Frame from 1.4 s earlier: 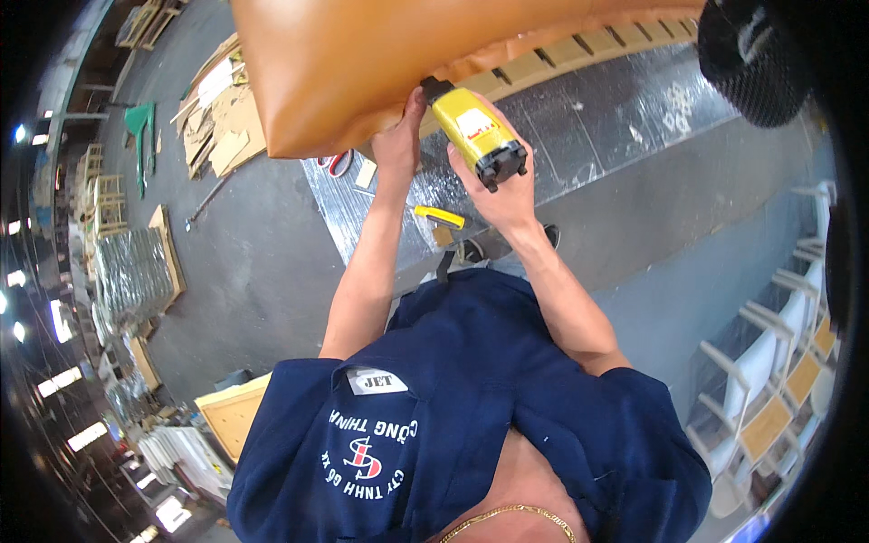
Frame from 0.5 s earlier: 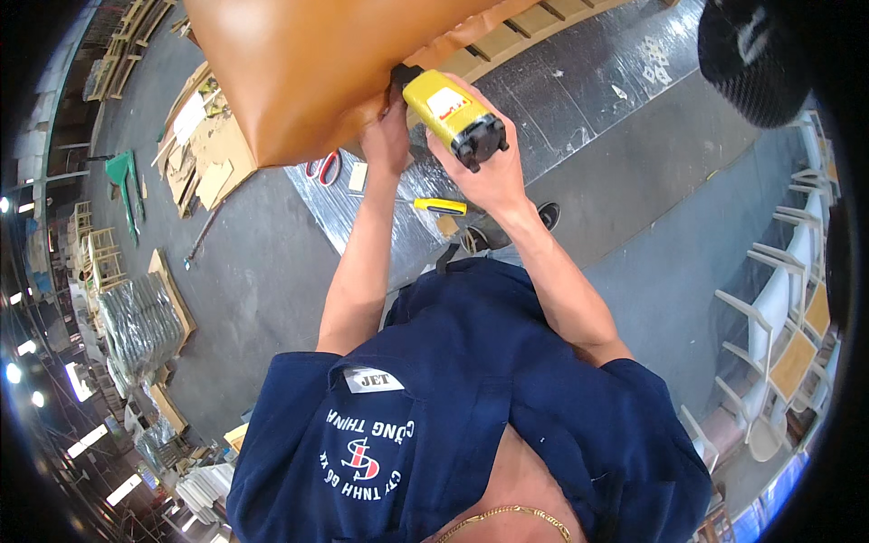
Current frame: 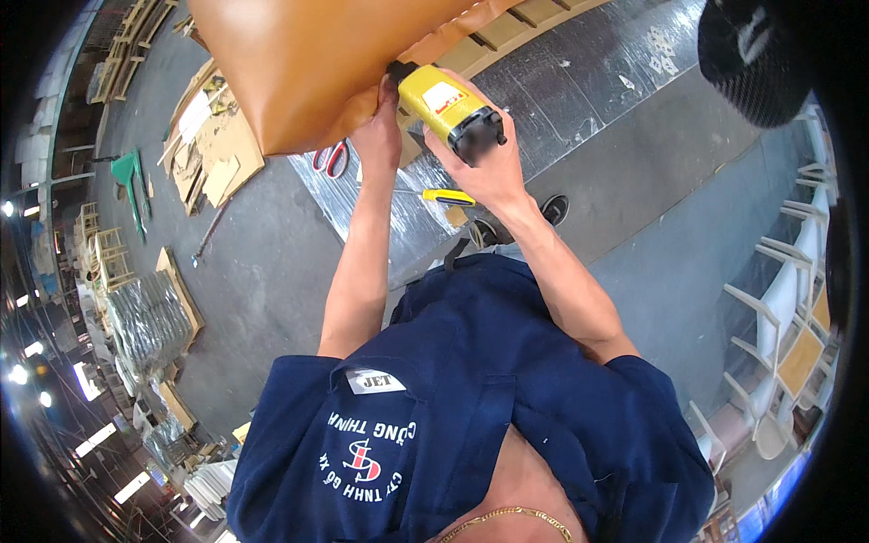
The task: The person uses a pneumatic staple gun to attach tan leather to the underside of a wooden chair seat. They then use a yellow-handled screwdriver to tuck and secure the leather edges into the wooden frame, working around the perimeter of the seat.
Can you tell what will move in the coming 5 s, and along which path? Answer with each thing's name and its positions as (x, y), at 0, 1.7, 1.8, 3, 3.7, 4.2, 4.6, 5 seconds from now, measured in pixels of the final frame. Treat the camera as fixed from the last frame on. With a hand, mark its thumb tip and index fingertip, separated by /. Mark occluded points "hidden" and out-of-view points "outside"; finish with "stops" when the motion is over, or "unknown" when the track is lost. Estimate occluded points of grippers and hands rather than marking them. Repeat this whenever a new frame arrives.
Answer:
yellow and black pneumatic staple gun: (448, 110) (412, 130) (412, 127) (408, 163) (364, 180) (369, 176) (360, 185) (352, 191)
left hand: (393, 86)/(389, 79) (345, 118)/(338, 98) (344, 119)/(338, 99) (347, 115)/(339, 103) (329, 130)/(333, 120) (329, 128)/(331, 118) (332, 132)/(333, 122) (336, 131)/(332, 119)
right hand: (428, 139)/(435, 79) (393, 154)/(401, 99) (394, 156)/(404, 100) (391, 184)/(395, 126) (366, 205)/(354, 133) (363, 207)/(354, 131) (361, 207)/(344, 135) (354, 212)/(336, 145)

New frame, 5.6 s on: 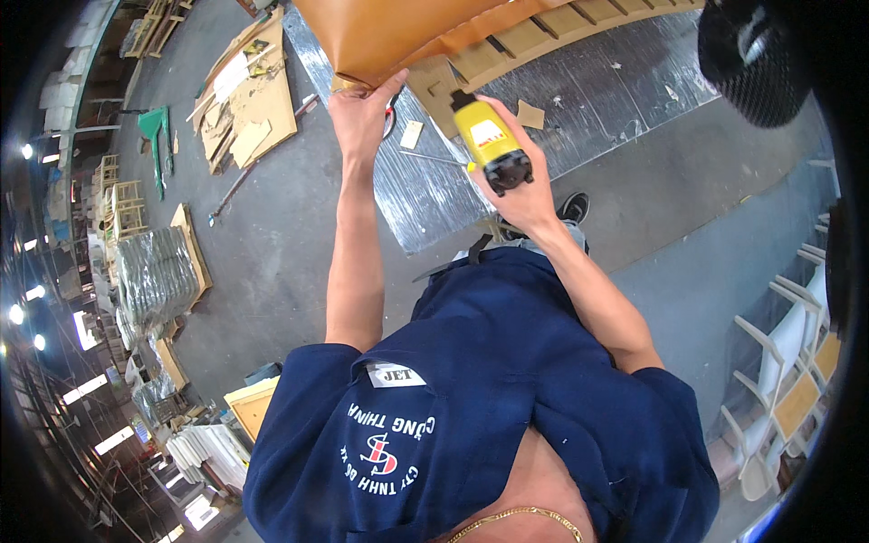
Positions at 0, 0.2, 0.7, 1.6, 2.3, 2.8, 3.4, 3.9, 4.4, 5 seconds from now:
yellow and black pneumatic staple gun: (490, 141) (508, 179) (487, 285) (402, 309) (431, 214) (431, 194) (411, 198) stops
left hand: (400, 77)/(392, 71) (401, 71)/(396, 70) (415, 262)/(411, 269) (370, 312)/(375, 321) (315, 271)/(320, 277) (272, 75)/(285, 76) outside outside outside outside
right hand: (474, 168)/(483, 102) (493, 197)/(506, 139) (491, 297)/(485, 246) (406, 313)/(406, 278) (438, 217)/(474, 191) (437, 192)/(475, 177) (460, 70)/(518, 63) outside (430, 44)/(508, 47) (390, 67)/(457, 49)

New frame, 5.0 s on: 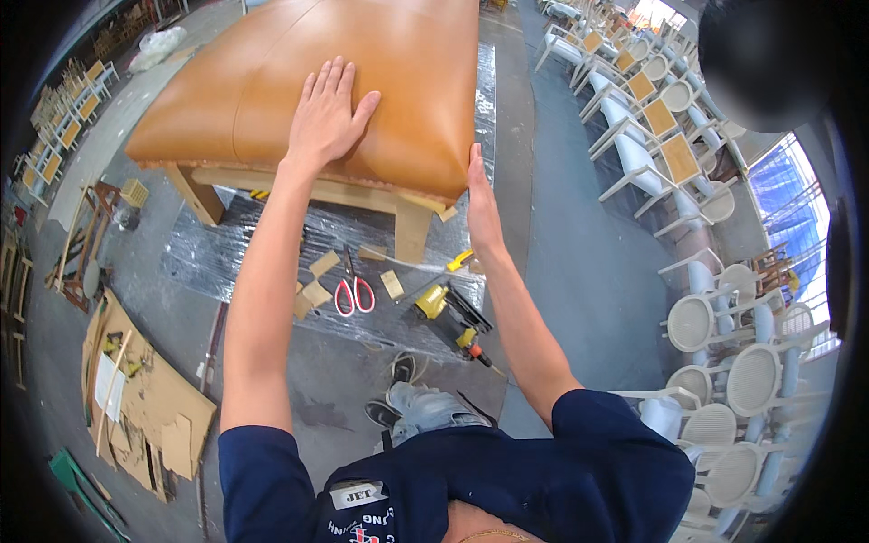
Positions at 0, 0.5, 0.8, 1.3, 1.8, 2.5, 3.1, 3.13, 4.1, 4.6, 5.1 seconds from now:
yellow and black pneumatic staple gun: (452, 314) (452, 314) (452, 314) (452, 314) (452, 314) (449, 309) (479, 362) (485, 374) (439, 420) (209, 396) (136, 317)
long yellow-handled screwdriver: (449, 267) (449, 267) (449, 267) (449, 267) (449, 267) (449, 267) (454, 270) (452, 271) (309, 396) (156, 497) (125, 378)
left hand: (372, 99)/(347, 65) (350, 102)/(330, 68) (333, 61)/(308, 43) (304, 32)/(291, 20) (307, 33)/(293, 23) (296, 33)/(296, 20) (434, 301)/(438, 289) (439, 306)/(441, 293) (274, 427)/(278, 425) (167, 505)/(178, 511) (125, 395)/(131, 404)
right hand: (473, 181)/(463, 167) (669, 142)/(650, 112) (525, 91)/(516, 92) (608, 76)/(601, 77) (546, 53)/(564, 59) (453, 340)/(466, 323) (471, 388)/(489, 366) (475, 400)/(491, 379) (435, 415)/(436, 415) (223, 398)/(233, 370) (148, 333)/(161, 310)

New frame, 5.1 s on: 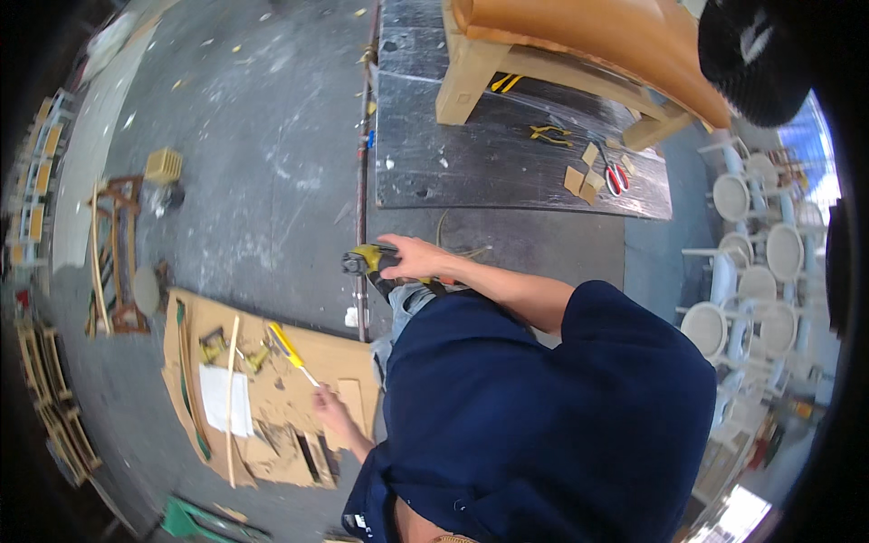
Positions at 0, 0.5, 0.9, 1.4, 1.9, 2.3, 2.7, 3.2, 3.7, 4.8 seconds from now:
yellow and black pneumatic staple gun: (376, 259) (333, 172) (252, 143) (377, 49) (426, 52) (418, 50) stops
long yellow-handled screwdriver: (299, 364) (186, 244) (148, 150) (207, 61) (323, 11) (329, 7) (286, 64) outside outside outside
left hand: (319, 386)/(329, 391) (192, 266)/(197, 274) (151, 170)/(149, 182) (200, 78)/(202, 87) (303, 6)/(295, 14) outside outside outside outside outside/(664, 1)
right hand: (386, 276)/(381, 239) (328, 193)/(354, 171) (254, 167)/(290, 139) (369, 61)/(398, 52) (414, 53)/(435, 54) (315, 4)/(323, 23) (267, 69)/(279, 87) (314, 22)/(336, 60) outside/(346, 34) (391, 10)/(418, 32)

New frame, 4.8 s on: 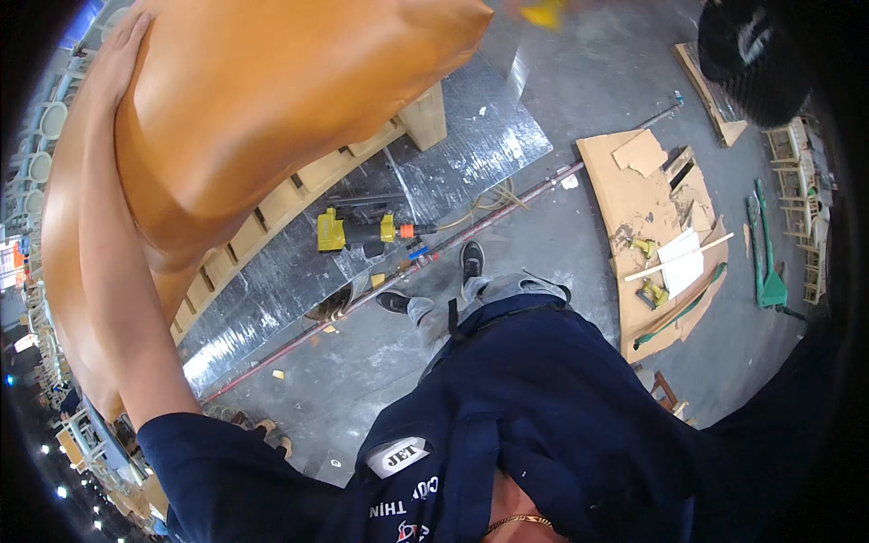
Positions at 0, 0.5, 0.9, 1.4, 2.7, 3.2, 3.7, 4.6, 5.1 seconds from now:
long yellow-handled screwdriver: (532, 14) (637, 90) (626, 91) outside (521, 190) (374, 195) (361, 184) (309, 131) (348, 170)
left hand: (142, 21)/(142, 8) (131, 34)/(127, 28) (134, 36)/(127, 31) (147, 26)/(139, 15) (424, 51)/outside (451, 66)/outside (443, 55)/outside (447, 46)/outside (440, 49)/outside
right hand: (609, 84)/(587, 62) (665, 102)/(649, 84) (651, 88)/(638, 98) (620, 30)/(612, 19) (520, 185)/(501, 185) (393, 198)/(340, 209) (367, 178)/(344, 209) (293, 136)/(288, 140) (338, 170)/(331, 184)

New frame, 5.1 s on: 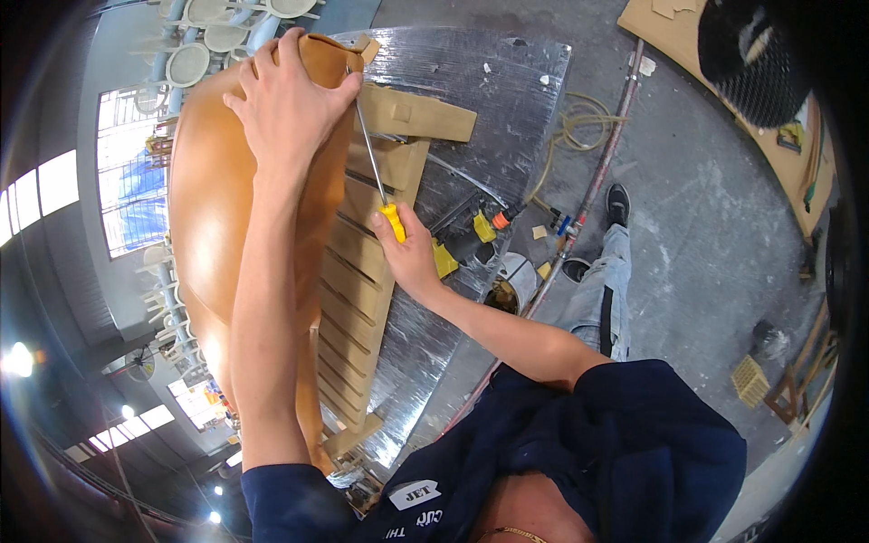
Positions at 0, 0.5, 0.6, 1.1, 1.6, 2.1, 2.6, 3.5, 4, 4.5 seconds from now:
long yellow-handled screwdriver: (387, 208) (377, 223) (386, 216) (463, 139) (464, 126) (431, 165) (372, 176) (403, 201) (433, 187) (465, 111)
left hand: (351, 76)/(292, 33) (350, 74)/(291, 33) (353, 75)/(290, 35) (365, 74)/(286, 39) (363, 74)/(288, 42) (356, 79)/(290, 42) (360, 71)/(296, 31) (351, 74)/(294, 33) (362, 72)/(293, 34) (368, 69)/(291, 38)
right hand: (374, 215)/(386, 226) (396, 211)/(354, 247) (404, 204)/(365, 239) (466, 126)/(460, 165) (465, 113)/(466, 153) (428, 172)/(440, 176) (360, 182)/(376, 184) (388, 213)/(395, 201) (443, 178)/(417, 201) (460, 98)/(463, 125)

